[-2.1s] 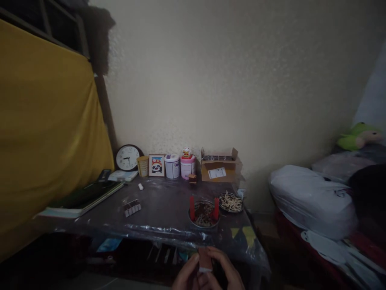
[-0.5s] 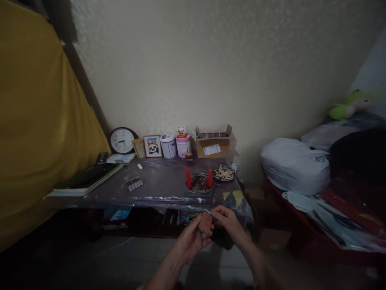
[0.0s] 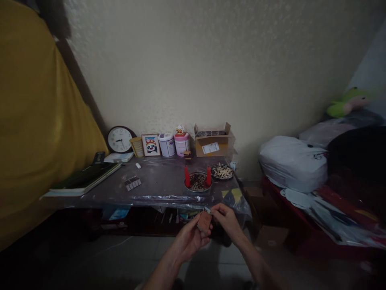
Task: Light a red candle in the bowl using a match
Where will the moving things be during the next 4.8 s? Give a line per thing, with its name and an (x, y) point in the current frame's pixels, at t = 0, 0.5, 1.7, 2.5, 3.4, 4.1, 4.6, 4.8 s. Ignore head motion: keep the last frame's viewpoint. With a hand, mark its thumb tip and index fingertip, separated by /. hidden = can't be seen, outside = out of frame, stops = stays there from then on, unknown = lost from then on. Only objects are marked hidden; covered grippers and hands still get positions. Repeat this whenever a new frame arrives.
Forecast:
small brown matchbox: (204, 222) (202, 227) (204, 234) (205, 237) (205, 233) (200, 222) (196, 217) (196, 216)
left hand: (200, 214)/(209, 218) (200, 217)/(206, 215) (204, 225)/(211, 224) (206, 227)/(211, 229) (205, 223)/(211, 221) (197, 215)/(203, 209) (192, 211)/(196, 204) (192, 210)/(196, 203)
right hand: (212, 210)/(212, 214) (209, 216)/(205, 219) (211, 227)/(209, 231) (212, 232)/(211, 234) (213, 223)/(207, 226) (214, 207)/(213, 207) (203, 223)/(201, 210) (201, 226)/(200, 209)

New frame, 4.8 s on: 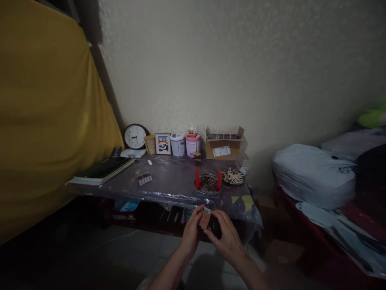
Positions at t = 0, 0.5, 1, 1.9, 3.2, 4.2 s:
small brown matchbox: (205, 219) (205, 221) (206, 222) (209, 218) (215, 220) (214, 217)
left hand: (202, 213)/(205, 206) (201, 214)/(204, 210) (201, 209)/(203, 214) (207, 213)/(208, 210) (212, 220)/(212, 215) (210, 217)/(210, 213)
right hand: (209, 230)/(210, 212) (210, 229)/(209, 213) (209, 228)/(208, 215) (223, 212)/(224, 205) (225, 220)/(220, 216) (226, 218)/(221, 216)

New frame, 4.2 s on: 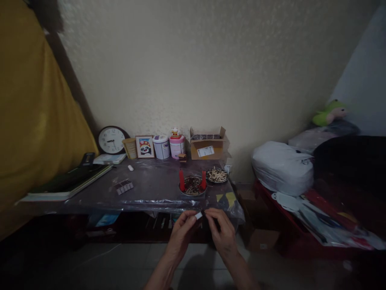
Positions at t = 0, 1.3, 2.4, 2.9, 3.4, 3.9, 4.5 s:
small brown matchbox: (198, 217) (197, 216) (191, 214) (191, 213) (192, 212) (190, 211) (189, 209)
wooden matchstick: (204, 213) (204, 213) (221, 201) (220, 202) (219, 202) (215, 198) (211, 188)
left hand: (195, 218)/(195, 214) (193, 216)/(193, 213) (188, 213)/(190, 212) (188, 213)/(190, 213) (188, 213)/(190, 212) (187, 211)/(189, 211) (187, 210)/(188, 211)
right hand: (210, 218)/(205, 215) (210, 218)/(205, 216) (226, 203)/(224, 205) (225, 203)/(223, 205) (224, 203)/(222, 204) (219, 199)/(217, 198) (217, 189)/(216, 189)

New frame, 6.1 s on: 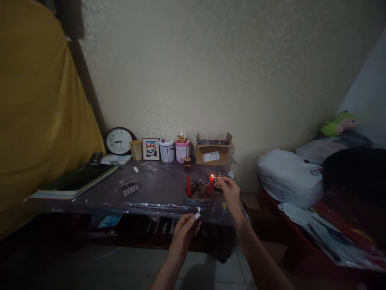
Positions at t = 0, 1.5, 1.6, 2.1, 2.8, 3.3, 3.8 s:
small brown matchbox: (197, 217) (196, 217) (195, 217) (198, 220) (205, 228) stops
wooden matchstick: (216, 178) (229, 199) (235, 198) (237, 195) (218, 191) hidden hidden
left hand: (194, 217)/(195, 218) (192, 217)/(194, 218) (193, 217)/(195, 218) (195, 219)/(196, 221) (203, 225)/(202, 229) (203, 225)/(201, 228) (204, 228)/(201, 228)
right hand: (221, 180)/(220, 180) (236, 196)/(237, 200) (239, 197)/(240, 201) (238, 195)/(238, 197) (222, 192)/(220, 194) (219, 192)/(217, 195) (221, 202)/(218, 205)

